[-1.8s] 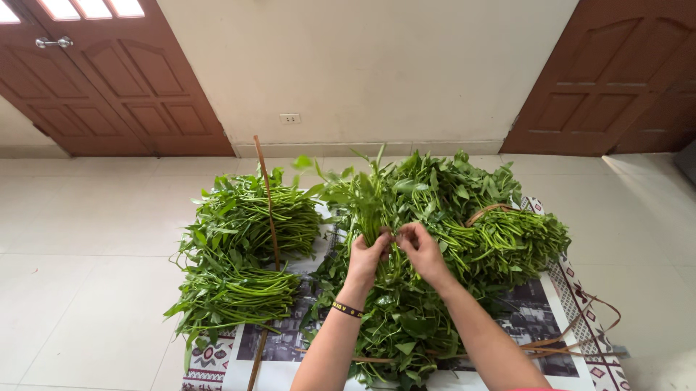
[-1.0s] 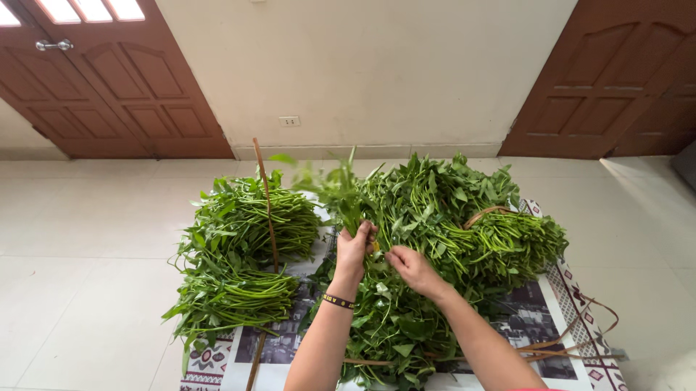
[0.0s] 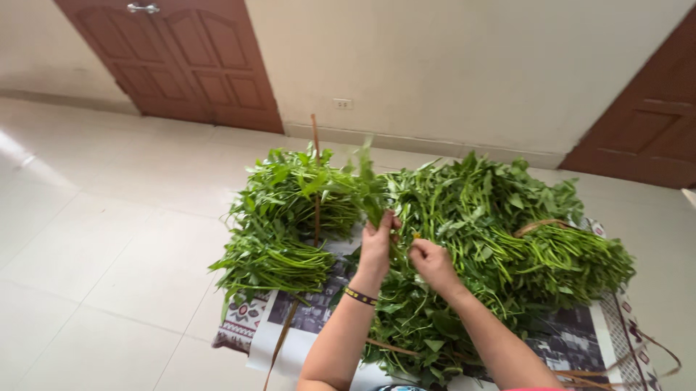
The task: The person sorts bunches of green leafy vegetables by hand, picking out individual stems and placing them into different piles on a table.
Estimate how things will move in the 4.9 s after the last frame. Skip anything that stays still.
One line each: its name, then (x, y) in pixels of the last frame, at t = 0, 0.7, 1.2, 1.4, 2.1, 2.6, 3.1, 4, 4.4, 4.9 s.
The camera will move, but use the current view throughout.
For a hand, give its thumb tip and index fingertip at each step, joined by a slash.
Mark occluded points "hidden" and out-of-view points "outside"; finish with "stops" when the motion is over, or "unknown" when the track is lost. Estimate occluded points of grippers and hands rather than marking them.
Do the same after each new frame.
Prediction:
bunch of water spinach stems: (370, 202) (368, 218) (282, 223) (262, 218) (265, 257) hidden hidden hidden hidden hidden
bunch of water spinach stems: hidden hidden hidden hidden hidden hidden (445, 233) (443, 212) (404, 195) (403, 211)
left hand: (385, 212)/(389, 215) (391, 218)/(394, 210) (311, 215)/(315, 208) (280, 223)/(285, 214) (296, 250)/(296, 245) (361, 236)/(362, 232) (451, 235)/(452, 232) (448, 218)/(449, 220) (413, 198)/(414, 204) (419, 213)/(420, 218)
right hand: (413, 249)/(413, 254) (443, 223)/(428, 218) (324, 237)/(322, 204) (289, 243)/(283, 219) (310, 265)/(305, 249) (420, 250)/(429, 251) (454, 251)/(453, 248) (451, 260)/(443, 259) (459, 272)/(455, 276) (462, 246)/(459, 245)

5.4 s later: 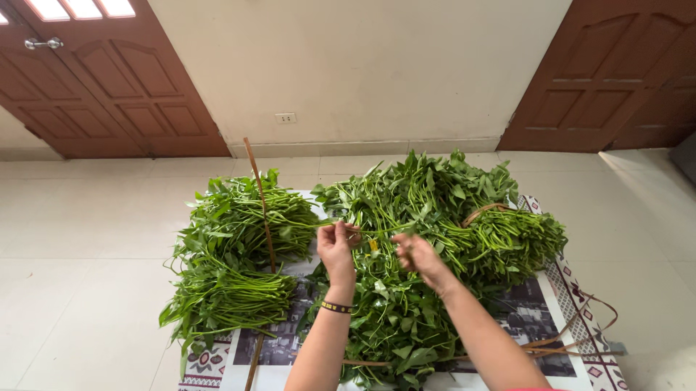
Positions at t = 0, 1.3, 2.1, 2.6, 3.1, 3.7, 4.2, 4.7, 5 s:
bunch of water spinach stems: (333, 224) (348, 225) (373, 227) (361, 212) (365, 219) (375, 226) (392, 242) (387, 229) (366, 220)
left hand: (339, 223)/(342, 227) (358, 234)/(363, 231) (386, 236)/(390, 235) (371, 225)/(376, 223) (374, 227)/(385, 230) (383, 245)/(388, 252) (414, 262)/(411, 258) (400, 241)/(396, 244) (383, 231)/(381, 234)
right hand: (402, 239)/(394, 243) (390, 254)/(399, 245) (397, 265)/(403, 258) (396, 260)/(399, 263) (402, 267)/(406, 273) (432, 246)/(426, 240) (434, 234)/(426, 237) (404, 252)/(407, 246) (405, 267)/(401, 253)

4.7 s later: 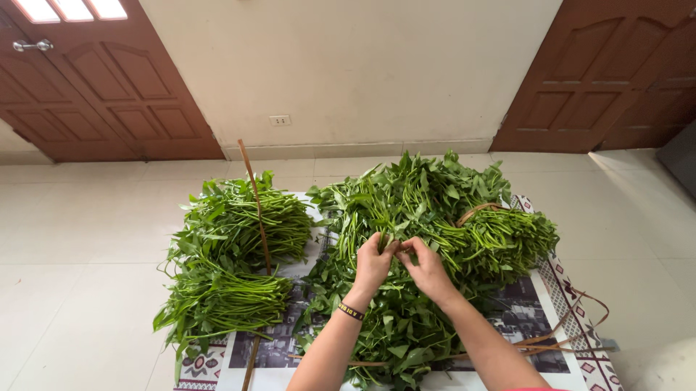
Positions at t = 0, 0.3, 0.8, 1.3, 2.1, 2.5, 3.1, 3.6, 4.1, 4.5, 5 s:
bunch of water spinach stems: (383, 230) (362, 222) (350, 219) (328, 224) (370, 208) (372, 210) (338, 201) (347, 203) (315, 198) (359, 202) (363, 215)
left hand: (395, 242)/(392, 245) (379, 233)/(377, 236) (360, 229)/(360, 229) (340, 232)/(339, 230) (373, 227)/(377, 223) (388, 231)/(383, 228) (355, 208)/(352, 213) (360, 212)/(360, 215) (333, 203)/(332, 205) (373, 213)/(373, 213) (381, 228)/(382, 227)
right hand: (399, 253)/(402, 247) (400, 268)/(397, 255) (388, 311)/(384, 300) (384, 257)/(395, 251) (399, 261)/(396, 258) (388, 239)/(389, 226) (390, 272)/(391, 276) (393, 258)/(381, 237) (398, 280)/(399, 285) (388, 256)/(387, 245) (386, 255)/(385, 255)

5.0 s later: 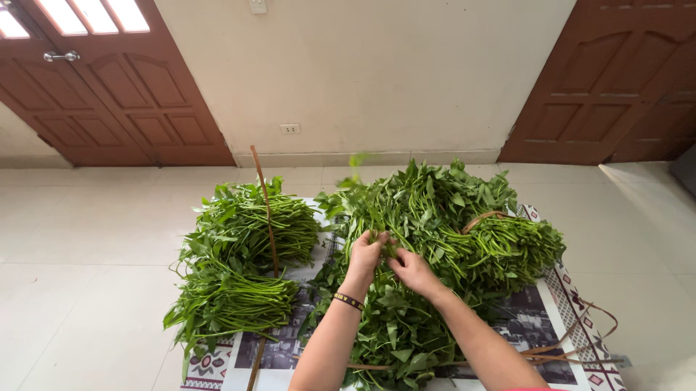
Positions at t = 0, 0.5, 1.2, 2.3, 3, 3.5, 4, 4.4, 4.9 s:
bunch of water spinach stems: (368, 220) (349, 216) (319, 218) (364, 227) (342, 233) (351, 228) (358, 225) (354, 225) (370, 221)
left hand: (385, 233)/(386, 232) (362, 223)/(362, 225) (340, 222)/(345, 226) (369, 238)/(373, 241) (358, 239)/(364, 240) (368, 240)/(370, 236) (378, 239)/(372, 236) (373, 237)/(368, 231) (381, 238)/(383, 237)
right hand: (390, 260)/(388, 260) (389, 272)/(391, 281) (423, 239)/(424, 248) (381, 232)/(377, 228) (407, 248)/(414, 249) (392, 282)/(397, 276) (384, 259)/(390, 257) (385, 263)/(390, 263) (394, 240)/(393, 236)

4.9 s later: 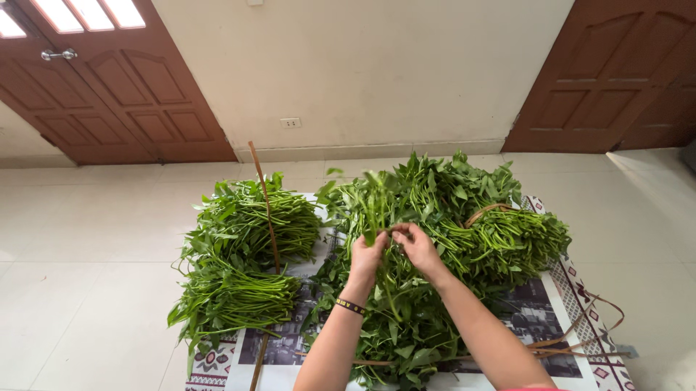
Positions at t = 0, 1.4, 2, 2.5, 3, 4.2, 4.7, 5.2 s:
bunch of water spinach stems: (372, 217) (354, 216) (349, 213) (327, 212) (316, 221) (363, 219) (367, 220) (346, 214)
left hand: (384, 234)/(385, 233) (366, 228)/(371, 227) (365, 225)/(370, 226) (346, 218)/(354, 221) (333, 225)/(345, 226) (378, 233)/(382, 236) (386, 236)/(385, 235) (361, 225)/(362, 225)
right hand: (397, 235)/(395, 232) (401, 277)/(394, 266) (395, 266)/(391, 275) (401, 264)/(400, 273) (418, 238)/(415, 246) (406, 246)/(399, 238) (393, 237)/(393, 237) (393, 273)/(392, 274)

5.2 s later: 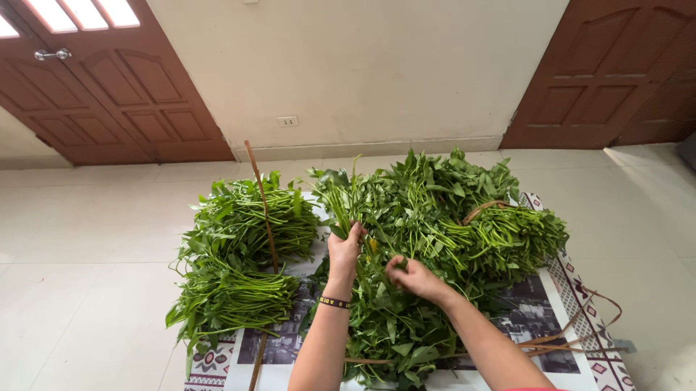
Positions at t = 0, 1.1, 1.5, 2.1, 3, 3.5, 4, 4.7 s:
bunch of water spinach stems: (343, 213) (359, 218) (348, 224) (327, 219) (351, 224) (371, 215) (364, 211) (352, 212)
left hand: (358, 224)/(359, 223) (376, 232)/(381, 239) (361, 227)/(367, 235) (349, 229)/(357, 233) (368, 232)/(369, 230) (382, 232)/(387, 230) (381, 224)/(382, 223) (371, 220)/(376, 224)
right hand: (390, 272)/(389, 273) (397, 260)/(396, 268) (395, 276)/(393, 278) (444, 229)/(442, 226) (393, 256)/(395, 258) (395, 254)/(387, 246) (392, 250)/(394, 247) (389, 259)/(385, 260)

